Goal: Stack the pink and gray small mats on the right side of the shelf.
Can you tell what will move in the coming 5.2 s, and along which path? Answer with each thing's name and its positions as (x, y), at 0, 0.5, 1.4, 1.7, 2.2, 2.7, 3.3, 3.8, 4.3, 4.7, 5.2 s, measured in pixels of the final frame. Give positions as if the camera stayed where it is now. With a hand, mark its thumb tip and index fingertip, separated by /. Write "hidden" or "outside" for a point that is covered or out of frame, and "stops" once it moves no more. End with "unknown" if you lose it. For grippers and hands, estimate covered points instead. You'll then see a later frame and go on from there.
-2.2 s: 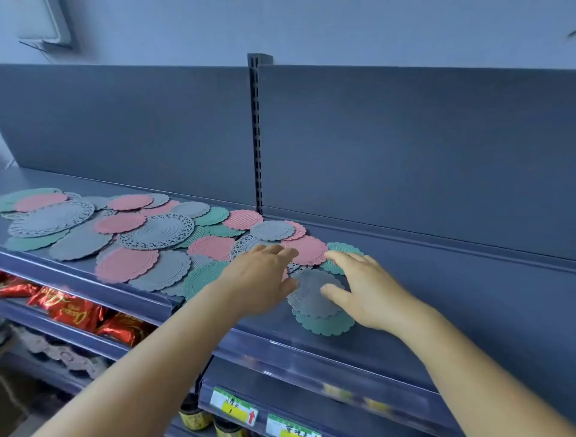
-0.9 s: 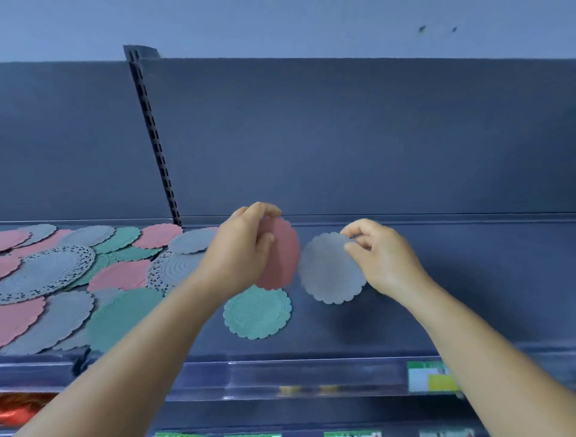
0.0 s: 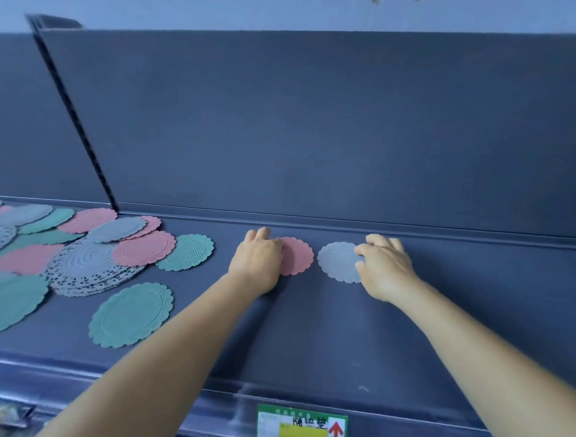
small pink mat: (292, 256) (277, 255) (277, 255) (277, 255) hidden hidden hidden hidden hidden hidden hidden
small pink mat: (144, 248) (144, 248) (153, 251) (149, 244) (182, 237) (279, 249) (288, 259) (276, 257) stops
small green mat: (185, 252) (185, 252) (185, 251) (190, 256) (235, 256) (353, 300) (359, 309) (358, 304) stops
left hand: (271, 253)/(279, 242) (207, 246)/(209, 221) (147, 255)/(166, 226) (148, 257)/(167, 220) (180, 214)/(187, 210) (267, 232)/(267, 232) (271, 242)/(274, 252) (166, 274)/(173, 246) (60, 274)/(68, 256) (70, 273)/(72, 239) (95, 239)/(102, 231)
right hand: (362, 259)/(357, 246) (265, 247)/(267, 219) (173, 261)/(192, 227) (196, 249)/(204, 238) (250, 242)/(244, 232) (377, 282)/(368, 270) (367, 287)/(361, 276) (209, 282)/(218, 253) (98, 292)/(126, 256) (99, 304)/(132, 271) (112, 312)/(108, 298)

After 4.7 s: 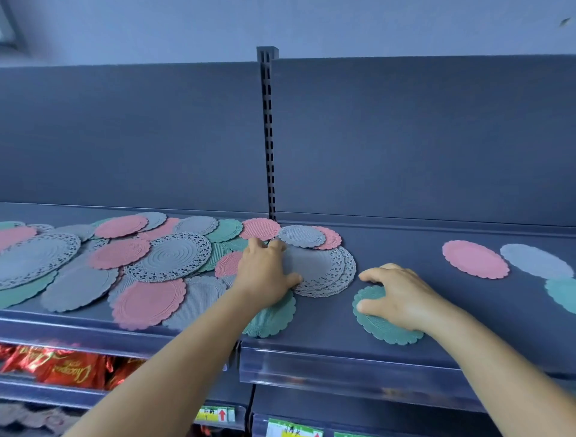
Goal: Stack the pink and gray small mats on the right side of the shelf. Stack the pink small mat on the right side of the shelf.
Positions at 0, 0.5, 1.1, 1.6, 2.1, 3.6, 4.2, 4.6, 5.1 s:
small green mat: (387, 315) (397, 318) (375, 283) (520, 274) outside outside stops
small gray mat: (301, 236) (306, 237) (308, 235) (428, 238) (512, 246) (505, 249) stops
small pink mat: (328, 238) (328, 238) (328, 238) (328, 238) (328, 238) (328, 238) (328, 238) (328, 238) (314, 237)
left hand: (302, 275)/(283, 244) (305, 244)/(293, 237) (301, 225)/(297, 212) (421, 225)/(421, 223) (514, 230)/(508, 225) (478, 252)/(468, 238) (307, 246)/(302, 223) (260, 233)/(254, 220) (264, 230)/(255, 216)
right hand: (354, 301)/(355, 272) (375, 308)/(365, 296) (385, 263)/(372, 257) (549, 252)/(530, 241) outside (511, 259)/(501, 242) (340, 253)/(339, 230) (309, 244)/(318, 227) (303, 238)/(321, 217)

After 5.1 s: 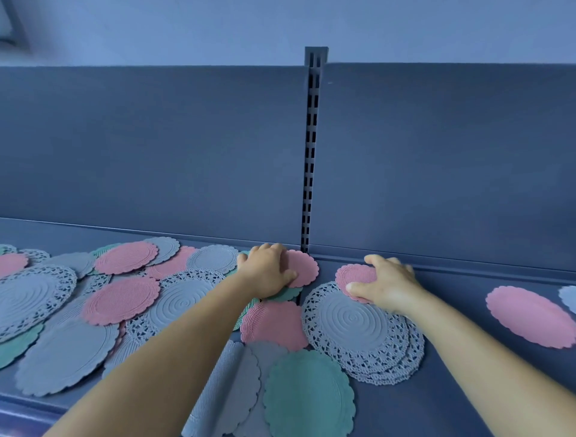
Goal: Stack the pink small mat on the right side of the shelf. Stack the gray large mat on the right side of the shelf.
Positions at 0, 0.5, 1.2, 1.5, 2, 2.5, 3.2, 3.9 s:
small pink mat: (297, 268) (304, 272) (424, 280) (457, 281) (481, 282) (487, 297) (496, 302) (496, 302)
small pink mat: (357, 280) (368, 283) (521, 315) (545, 299) (527, 312) (497, 326) hidden hidden
left hand: (297, 270)/(284, 249) (292, 255)/(299, 244) (411, 258)/(412, 252) (445, 258)/(442, 256) (465, 265)/(465, 263) (472, 288)/(465, 280) (401, 319)/(379, 282) (332, 323)/(316, 282)
right hand: (347, 284)/(366, 255) (364, 302)/(384, 292) (551, 298)/(530, 282) outside/(567, 279) (552, 321)/(550, 297) (530, 305)/(509, 284) (425, 320)/(416, 284) (379, 346)/(392, 300)

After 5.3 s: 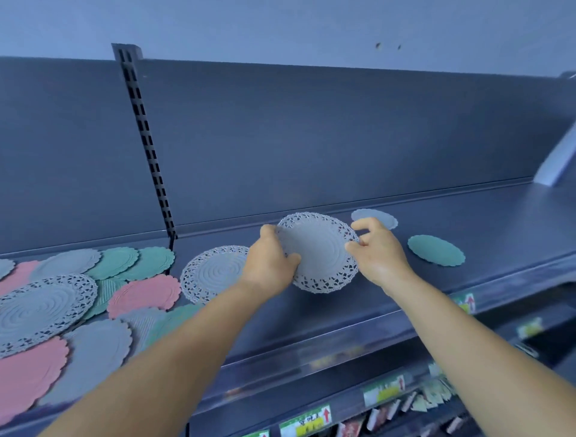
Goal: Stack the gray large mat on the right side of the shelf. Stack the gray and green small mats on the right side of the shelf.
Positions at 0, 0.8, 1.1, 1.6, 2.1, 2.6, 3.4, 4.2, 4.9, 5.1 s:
large gray lace mat: (316, 252) (377, 270) (377, 270) (377, 270) (377, 270) (377, 270) hidden hidden hidden hidden
large gray lace mat: (219, 274) (219, 274) (219, 274) (231, 269) (259, 246) (355, 241) (366, 271) (371, 271) stops
small green mat: (175, 323) (175, 323) (175, 323) (175, 323) (175, 323) (175, 323) (175, 323) (175, 323) (182, 337) (194, 332)
small gray mat: (88, 359) (88, 359) (88, 359) (88, 359) (88, 359) (88, 359) (88, 359) (105, 354) (118, 350) (114, 348)
left hand: (293, 253)/(279, 234) (306, 270)/(284, 244) (221, 281)/(195, 263) (210, 286)/(190, 254) (227, 246)/(215, 254) (322, 236)/(320, 243) (344, 266)/(328, 260) (139, 337)/(134, 298) (98, 362)/(126, 303) (104, 358)/(126, 300)
right hand: (351, 242)/(348, 227) (324, 263)/(316, 243) (267, 277)/(266, 255) (261, 264)/(258, 261) (290, 234)/(289, 224) (391, 223)/(390, 210) (380, 258)/(374, 236) (187, 318)/(189, 278) (173, 345)/(173, 294) (203, 320)/(200, 287)

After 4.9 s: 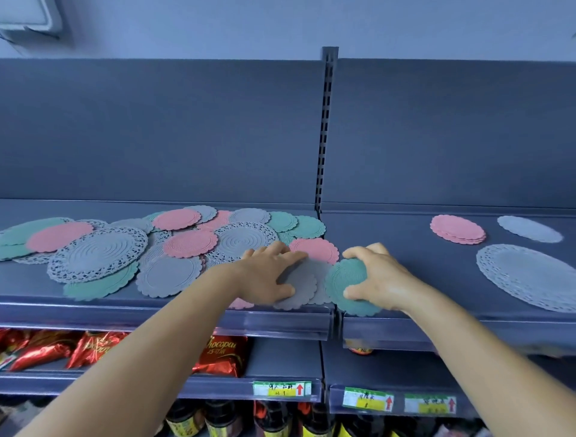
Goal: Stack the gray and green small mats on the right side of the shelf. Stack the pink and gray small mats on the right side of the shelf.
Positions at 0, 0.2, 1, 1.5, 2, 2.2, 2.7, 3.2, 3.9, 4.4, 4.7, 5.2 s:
small green mat: (353, 287) (358, 286) (481, 255) outside outside stops
small gray mat: (297, 285) (294, 283) (429, 250) (529, 245) (534, 227) (523, 226) (513, 233) (516, 227) stops
small pink mat: (239, 303) (239, 303) (239, 303) (239, 303) (239, 303) (239, 303) (239, 303) (239, 303) (239, 303) (256, 283) (258, 274) (339, 257)
small gray mat: (321, 281) (321, 281) (321, 281) (321, 281) (321, 281) (321, 281) (321, 281) (321, 281) (321, 281) (309, 281) (315, 281) (391, 269)
left hand: (295, 287)/(309, 251) (299, 285)/(309, 249) (429, 227)/(431, 231) (538, 222)/(537, 226) (540, 216)/(547, 213) (530, 214)/(519, 199) (523, 223)/(512, 220) (444, 227)/(431, 208) (273, 274)/(265, 256) (258, 284)/(237, 259) (246, 262)/(246, 240) (322, 239)/(325, 235)
right hand: (346, 291)/(341, 253) (367, 279)/(361, 253) (499, 238)/(486, 230) outside outside (571, 223)/(561, 203) (552, 224)/(542, 213) (469, 227)/(462, 208) (310, 272)/(311, 246) (302, 283)/(319, 249) (336, 264)/(327, 257) (418, 253)/(410, 249)

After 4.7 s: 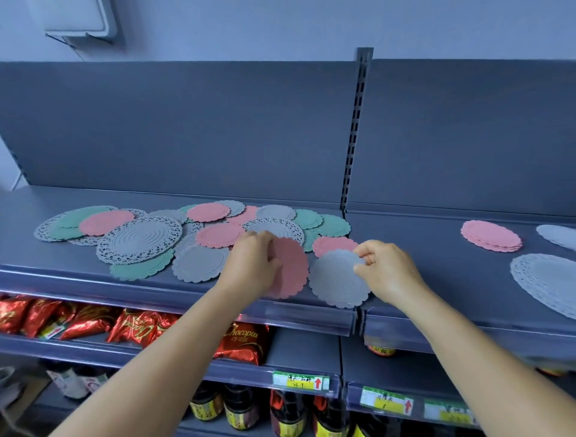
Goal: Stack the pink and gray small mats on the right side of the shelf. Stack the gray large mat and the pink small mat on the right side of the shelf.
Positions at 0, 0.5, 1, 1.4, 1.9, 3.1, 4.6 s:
small pink mat: (284, 268) (364, 255) (517, 249) (549, 233) (515, 223) (487, 229) (487, 229)
small gray mat: (339, 278) (417, 271) (575, 269) outside outside stops
large gray lace mat: (273, 231) (273, 231) (273, 231) (273, 231) (273, 231) (273, 231) (290, 258)
small pink mat: (334, 246) (334, 246) (334, 246) (334, 246) (334, 246) (334, 246) (343, 269)
left hand: (273, 256)/(274, 235) (349, 237)/(351, 233) (481, 230)/(497, 229) (517, 219)/(522, 218) (492, 209)/(493, 208) (398, 229)/(378, 216) (291, 242)/(286, 212)
right hand: (361, 263)/(352, 256) (448, 256)/(439, 253) outside outside outside (427, 234)/(418, 207) (339, 263)/(336, 245)

